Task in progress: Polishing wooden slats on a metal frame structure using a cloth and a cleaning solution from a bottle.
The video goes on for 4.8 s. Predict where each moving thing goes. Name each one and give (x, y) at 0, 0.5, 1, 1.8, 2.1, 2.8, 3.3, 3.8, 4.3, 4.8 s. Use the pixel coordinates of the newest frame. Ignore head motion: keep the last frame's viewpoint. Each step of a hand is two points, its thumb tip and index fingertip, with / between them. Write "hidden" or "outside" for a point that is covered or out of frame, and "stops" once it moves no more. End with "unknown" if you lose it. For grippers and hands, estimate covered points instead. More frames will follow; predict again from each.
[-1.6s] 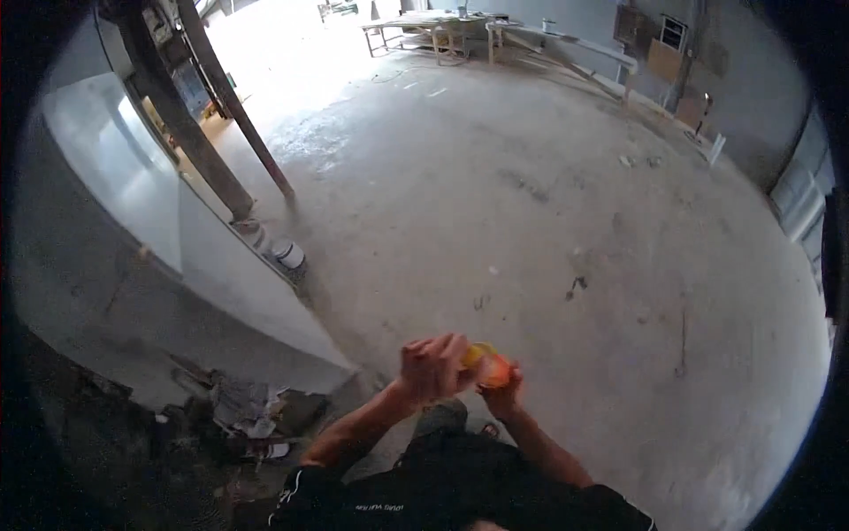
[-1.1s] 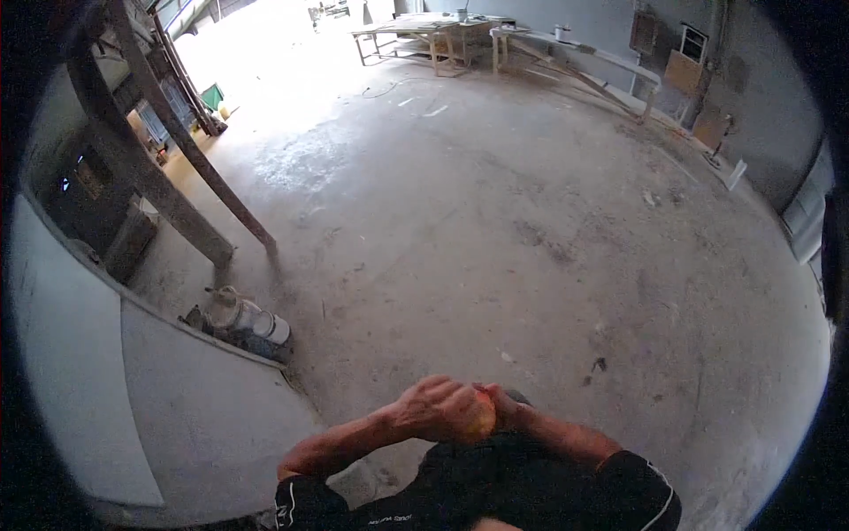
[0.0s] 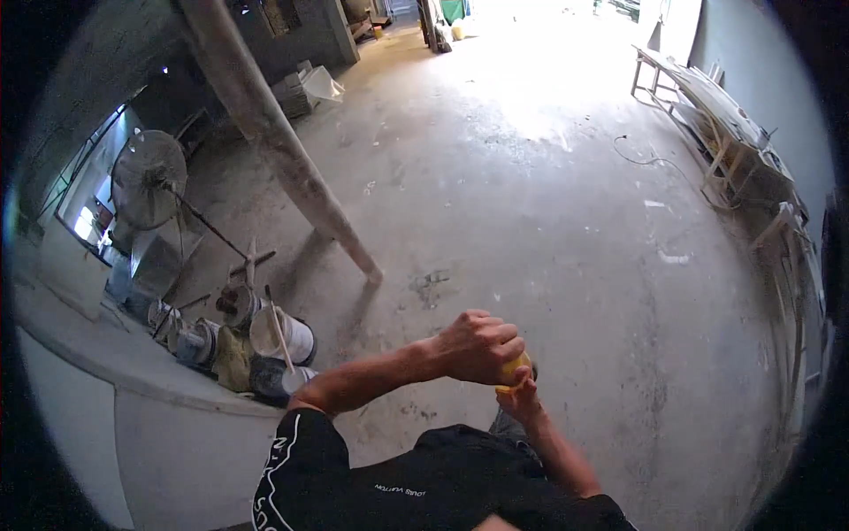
orange and yellow plastic bottle: (515, 370) (554, 145) (563, 78) (542, 8) (533, 8) (558, 6) (572, 12) (579, 9) (590, 8) (598, 6)
left hand: (527, 358)/(507, 346) (556, 112)/(541, 110) (563, 54)/(556, 50) outside/(535, 0) outside (557, 5)/(553, 3) (571, 5)/(568, 4) (579, 4)/(576, 2) (590, 2)/(589, 2) (597, 2)/(597, 3)
right hand: (533, 369)/(515, 360) (547, 170)/(540, 166) (568, 99)/(559, 101) (580, 38)/(565, 37) (592, 28)/(594, 32) (593, 56)/(596, 59) (570, 16)/(570, 18) (579, 14)/(576, 13) (588, 12)/(585, 11) (597, 10)/(594, 9)

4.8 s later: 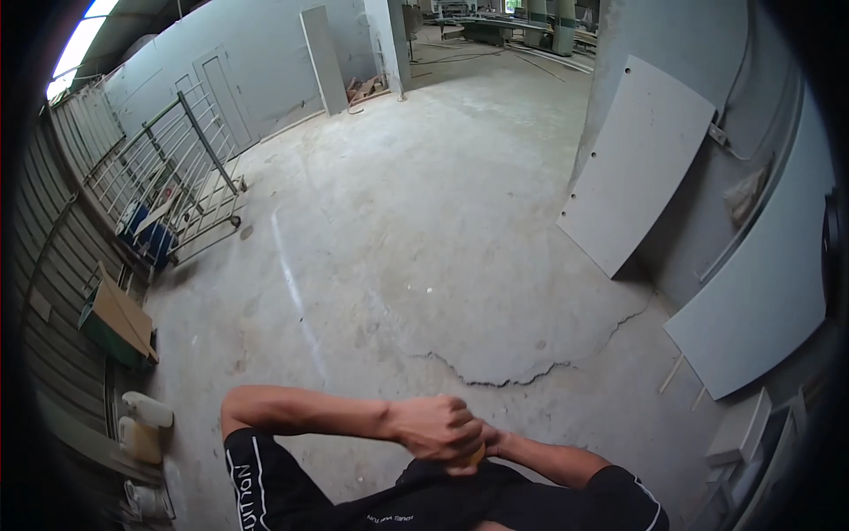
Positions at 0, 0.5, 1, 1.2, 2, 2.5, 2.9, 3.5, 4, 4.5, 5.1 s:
orange and yellow plastic bottle: (475, 454) (496, 205) (437, 173) (434, 172) (456, 102) (463, 80) (476, 70) (464, 58) (456, 52) (450, 47) hidden
left hand: (474, 465)/(461, 439) (492, 184)/(493, 174) (442, 171)/(430, 172) (438, 167)/(423, 172) (466, 102)/(460, 106) (465, 79)/(457, 82) (477, 68)/(471, 72) (467, 57)/(462, 60) (471, 56)/(468, 59) (453, 46)/(449, 48) (450, 43)/(445, 47)
right hand: (462, 431)/(436, 429) (504, 210)/(487, 220) (538, 193)/(541, 197) (545, 182)/(549, 186) (514, 76)/(515, 77) (532, 112)/(534, 114) (506, 53)/(506, 53) (512, 70)/(513, 70) (488, 43)/(488, 45) (490, 52)/(490, 53) (460, 36)/(460, 37)

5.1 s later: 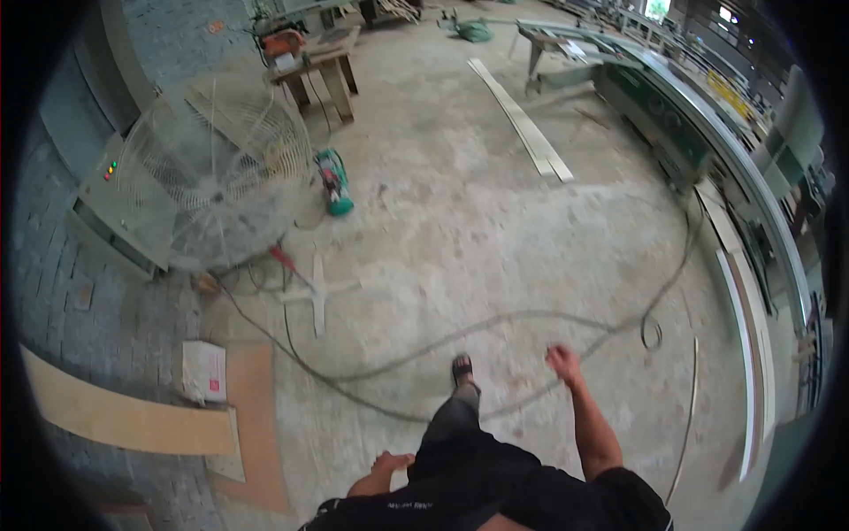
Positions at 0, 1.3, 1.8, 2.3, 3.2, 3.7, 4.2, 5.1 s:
orange and yellow plastic bottle: hidden (384, 130) (373, 69) (385, 51) (392, 34) (404, 18) hidden hidden
left hand: (410, 458)/(385, 454) (383, 126)/(370, 135) (376, 67)/(366, 72) (386, 49)/(380, 52) (392, 32)/(387, 35) (403, 17)/(399, 18) (411, 13)/(407, 16) (427, 3)/(424, 6)

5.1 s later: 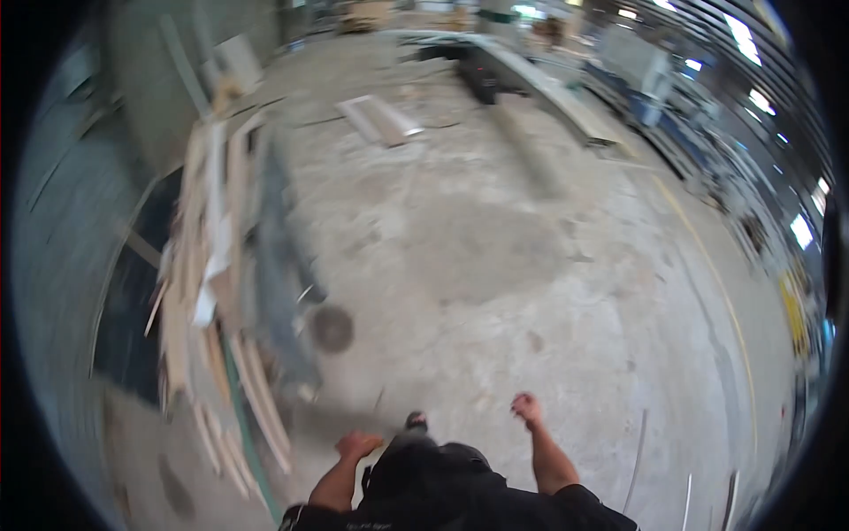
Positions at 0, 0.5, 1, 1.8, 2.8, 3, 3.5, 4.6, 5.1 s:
orange and yellow plastic bottle: hidden (349, 318) hidden hidden hidden hidden (317, 58) hidden (358, 38)
left hand: (382, 440)/(364, 438) (356, 316)/(337, 323) (340, 233)/(328, 245) (309, 137)/(300, 144) (298, 86)/(293, 89) (303, 77)/(298, 80) (318, 57)/(314, 59) (352, 37)/(351, 39) (358, 37)/(355, 39)
right hand: (514, 401)/(515, 398) (493, 311)/(495, 314) (416, 148)/(417, 151) (345, 79)/(346, 81) (336, 56)/(337, 58) (344, 66)/(344, 68) (353, 62)/(353, 64) (379, 37)/(379, 38) (384, 39)/(385, 40)

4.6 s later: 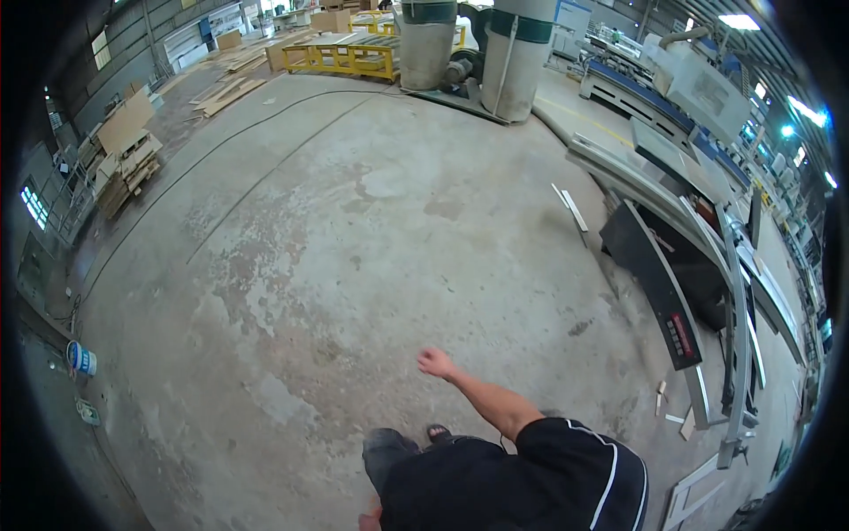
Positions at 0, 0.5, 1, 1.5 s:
orange and yellow plastic bottle: hidden (251, 373) (225, 292) (201, 223)
left hand: (351, 490)/(347, 484) (255, 373)/(248, 383) (223, 285)/(218, 296) (201, 221)/(197, 230)
right hand: (421, 361)/(425, 362) (372, 302)/(380, 306) (263, 190)/(265, 191) (261, 172)/(263, 172)

